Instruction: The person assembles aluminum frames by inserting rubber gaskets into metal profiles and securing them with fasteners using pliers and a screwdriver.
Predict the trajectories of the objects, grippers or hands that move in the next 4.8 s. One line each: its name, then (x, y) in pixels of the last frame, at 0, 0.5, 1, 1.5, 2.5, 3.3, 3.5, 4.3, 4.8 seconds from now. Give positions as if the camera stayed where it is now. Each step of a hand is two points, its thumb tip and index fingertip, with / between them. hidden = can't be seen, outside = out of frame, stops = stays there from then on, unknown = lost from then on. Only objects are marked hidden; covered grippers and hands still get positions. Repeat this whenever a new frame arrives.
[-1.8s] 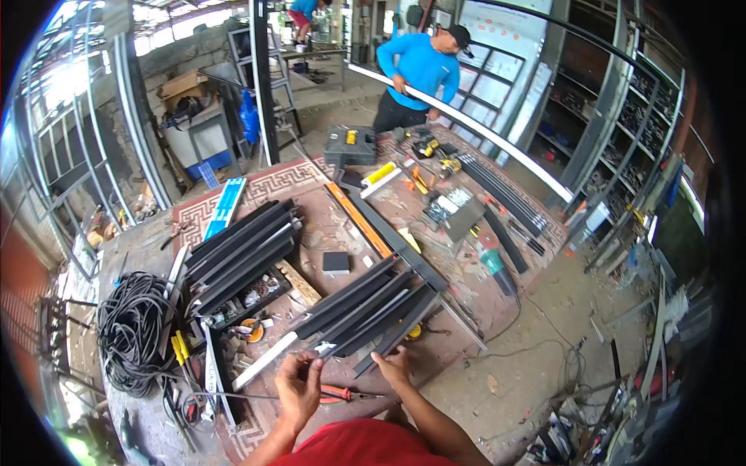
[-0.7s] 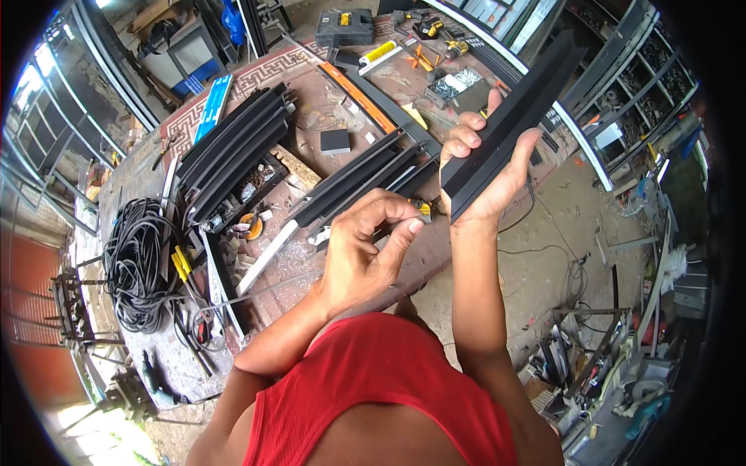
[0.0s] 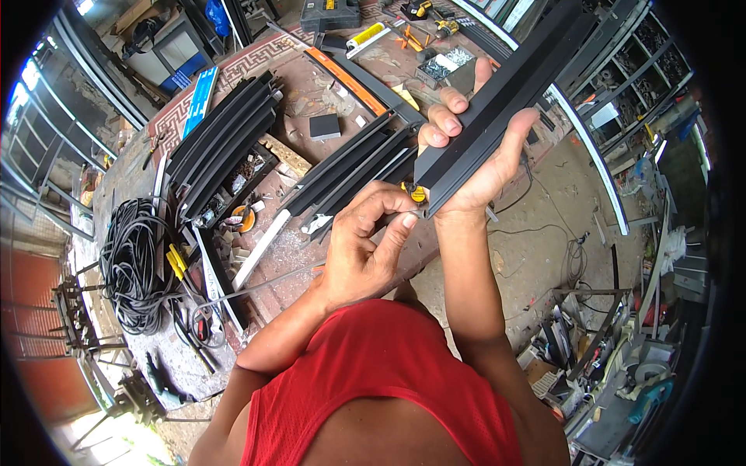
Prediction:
black aluminum profile: (504, 107) (503, 103) (500, 102) (500, 85) (496, 76) (431, 40) (476, 59) (516, 60) (502, 58)
gray rubber gasket strip: (305, 269) (303, 278) (298, 290) (291, 285) (413, 198) (395, 142) (445, 117) (487, 118) (470, 114)
left hand: (413, 218)/(413, 212) (405, 218)/(404, 210) (402, 217)/(407, 210) (398, 213)/(401, 204) (400, 207)/(398, 197) (393, 121)/(392, 108) (382, 181)/(376, 158) (404, 188)/(402, 185) (391, 174)/(396, 174)
right hand: (540, 120)/(483, 59) (532, 123)/(472, 66) (533, 137)/(471, 75) (530, 135)/(447, 98) (526, 127)/(441, 91) (436, 128)/(383, 105) (498, 76)/(442, 61) (559, 113)/(491, 49) (514, 124)/(449, 71)

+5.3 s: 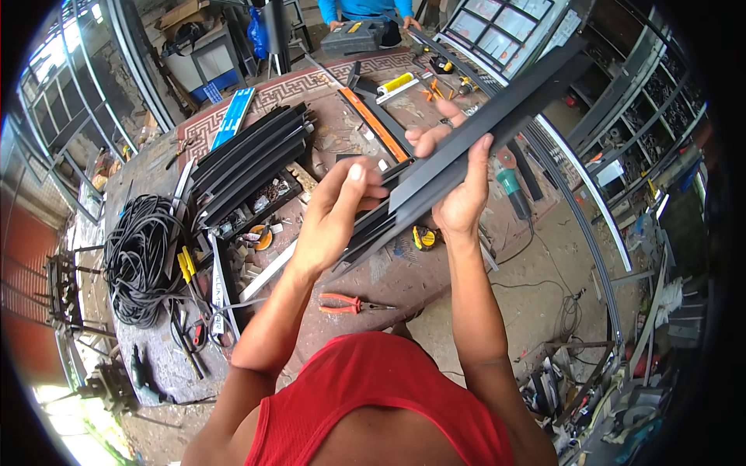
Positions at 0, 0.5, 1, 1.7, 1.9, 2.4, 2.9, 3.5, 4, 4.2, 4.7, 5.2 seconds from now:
black aluminum profile: (490, 130) (438, 21) (439, 10) (435, 96) (426, 105) (448, 149) (473, 162) (489, 180) (470, 146) (462, 143) (471, 177) (454, 182)
gray rubber gasket strip: (437, 196) (434, 82) (448, 54) (448, 108) (441, 110) (436, 140) (472, 173) (490, 190) (475, 155) (465, 153) (472, 189) (456, 192)
red-handled bent-nose pliers: (354, 304) (354, 304) (354, 304) (354, 304) (354, 304) (354, 304) (354, 304) (370, 305) (340, 299) (352, 276) (352, 246) (347, 252)
left hand: (359, 167)/(377, 168) (429, 71)/(435, 76) (442, 20)/(447, 52) (413, 172)/(423, 156) (401, 186)/(411, 165) (401, 234)/(392, 199) (383, 171)/(374, 174) (367, 312)/(368, 301) (343, 307)/(348, 314) (355, 294)/(367, 285) (359, 280)/(378, 250) (353, 277)/(364, 258)
right hand: (495, 134)/(443, 103) (464, 5)/(480, 41) outside outside outside/(505, 9) (528, 58)/(514, 53) (411, 194)/(421, 174) (443, 194)/(448, 187) (419, 178)/(422, 169) (409, 174)/(411, 165) (418, 192)/(421, 183) (409, 200)/(414, 188)

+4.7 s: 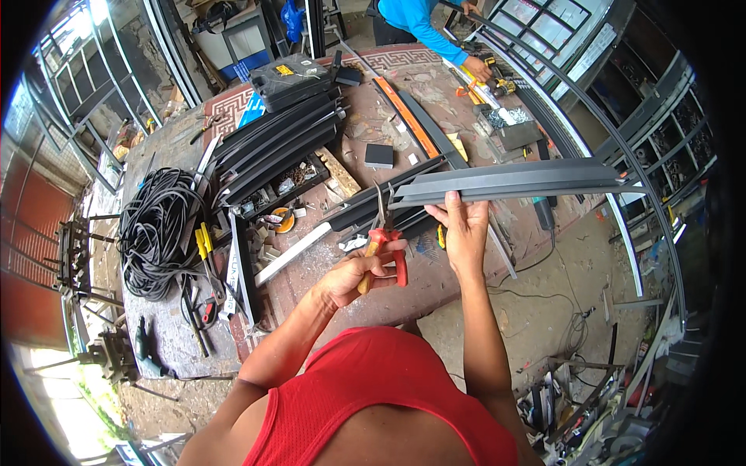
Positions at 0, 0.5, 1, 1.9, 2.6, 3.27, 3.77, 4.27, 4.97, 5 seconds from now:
black aluminum profile: (507, 182) (489, 185) (487, 190) (474, 213) (482, 259) (477, 257) (470, 266) (523, 275) (526, 243) (527, 242)
gray rubber gasket strip: (507, 193) (489, 194) (490, 201) (475, 223) (488, 266) (481, 264) (476, 273) (586, 200) (562, 174) (562, 173)
long gray rubber gasket length: hidden hidden hidden (292, 323) (292, 323) (289, 343) hidden hidden hidden hidden
red-handled bent-nose pliers: (382, 236) (374, 242) (382, 247) (350, 265) (332, 308) (358, 297) stops
left hand: (383, 272)/(404, 244) (377, 268)/(389, 250) (390, 277)/(401, 255) (356, 269)/(364, 274) (351, 317)/(341, 317) (237, 348)/(239, 346) (380, 288)/(382, 283) (463, 336)/(466, 296) (470, 306)/(479, 270) (472, 303)/(480, 267)
right hand: (454, 190)/(457, 181) (442, 197)/(448, 185) (455, 199)/(455, 190) (453, 214)/(454, 207) (465, 268)/(465, 261) (464, 275)/(460, 265) (449, 306)/(444, 295) (565, 222)/(557, 221) (543, 212)/(536, 212) (544, 211)/(534, 219)

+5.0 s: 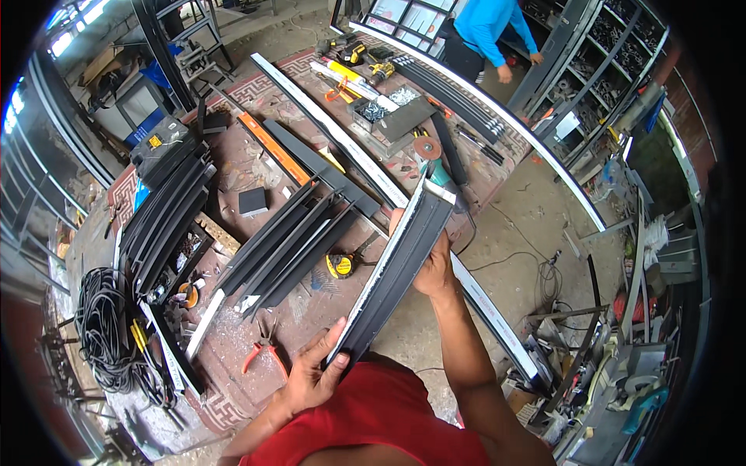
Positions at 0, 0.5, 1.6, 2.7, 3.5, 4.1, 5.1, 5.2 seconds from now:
black aluminum profile: (394, 274) (373, 268) (338, 298) (374, 278) (382, 280) (391, 281) (370, 268) (368, 270)
gray rubber gasket strip: (422, 172) hidden (347, 303) (362, 264) (363, 269) (401, 246) (369, 253) (367, 255)
left hand: (349, 355)/(344, 318) (318, 342)/(331, 325) (275, 345)/(302, 358) (273, 269)/(267, 261) (269, 277)/(254, 261) (311, 345)/(316, 307) (341, 343)/(336, 308) (340, 343)/(334, 308)
right hand: (401, 235)/(401, 240) (440, 168)/(439, 147) (417, 210)/(418, 209) (353, 297)/(358, 248) (361, 309)/(357, 255) (362, 346)/(339, 300) (401, 184)/(398, 197) (399, 191)/(397, 207)

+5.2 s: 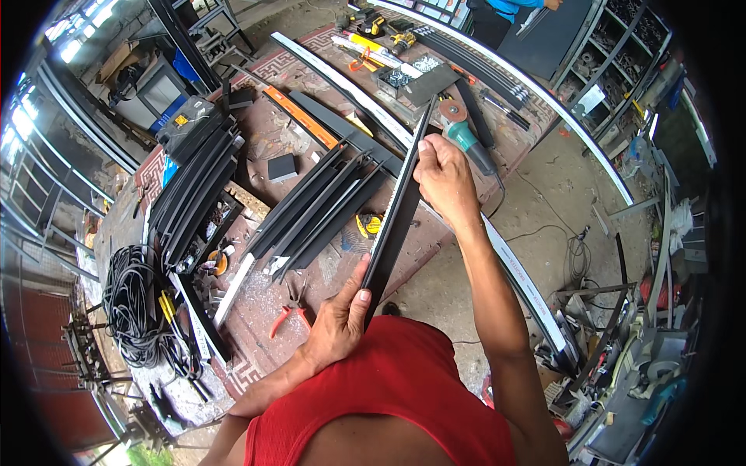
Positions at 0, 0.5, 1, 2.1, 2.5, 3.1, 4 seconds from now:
black aluminum profile: (397, 218) (400, 211) (402, 210) (407, 205) (408, 214) (357, 211) (340, 279)
gray rubber gasket strip: (396, 203) (397, 204) (401, 203) (409, 198) (407, 207) (347, 209) (317, 277)
left hand: (368, 294)/(363, 258) (372, 285)/(364, 247) (377, 287)/(368, 250) (378, 297)/(369, 257) (381, 299)/(373, 263) (297, 229)/(357, 230) (286, 361)/(289, 352)
right hand: (426, 139)/(425, 156) (421, 148)/(414, 165) (421, 164)/(415, 178) (438, 131)/(430, 148) (436, 142)/(429, 161) (362, 192)/(363, 179) (345, 241)/(341, 252)

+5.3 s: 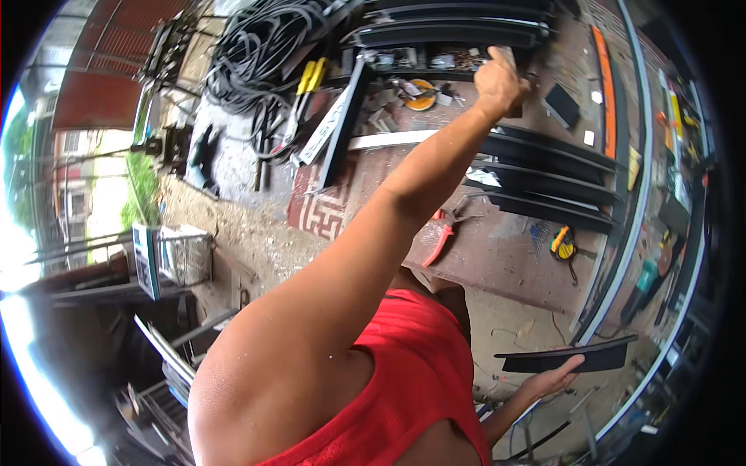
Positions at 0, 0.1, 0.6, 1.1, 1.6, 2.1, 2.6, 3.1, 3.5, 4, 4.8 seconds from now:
black aluminum profile: (567, 359) (576, 337) (579, 313) (552, 318) (535, 367) (555, 348) (554, 348) (532, 319) (545, 332) (519, 295) (563, 294)
gray rubber gasket strip: (565, 351) (574, 329) (574, 305) (531, 271) (469, 295) (513, 317) (510, 313) (479, 231) (527, 251) (541, 263) (574, 293)
red-handled bent-nose pliers: (445, 227) (445, 227) (445, 227) (436, 221) (413, 273) (418, 267) (416, 258) (424, 223) (371, 96) (465, 190) (415, 159)
worn wooden block: (509, 82) (498, 83) (483, 280) (440, 307) stops
left hand: (524, 86)/(489, 55) (511, 80)/(477, 57) (471, 273)/(480, 244) (428, 235)/(427, 204) (399, 279)/(411, 264) (405, 275)/(406, 266) (403, 270)/(398, 259) (426, 240)/(409, 232) (396, 121)/(387, 133) (490, 220)/(491, 232) (457, 184)/(455, 196)
right hand: (584, 356)/(577, 346) (597, 332)/(583, 327) (589, 308)/(583, 301) (544, 331)/(560, 330) (515, 363)/(541, 353) (530, 339)/(561, 332) (530, 336)/(559, 328) (515, 304)/(540, 302) (533, 328)/(558, 331) (510, 298)/(535, 303) (604, 390)/(630, 329)

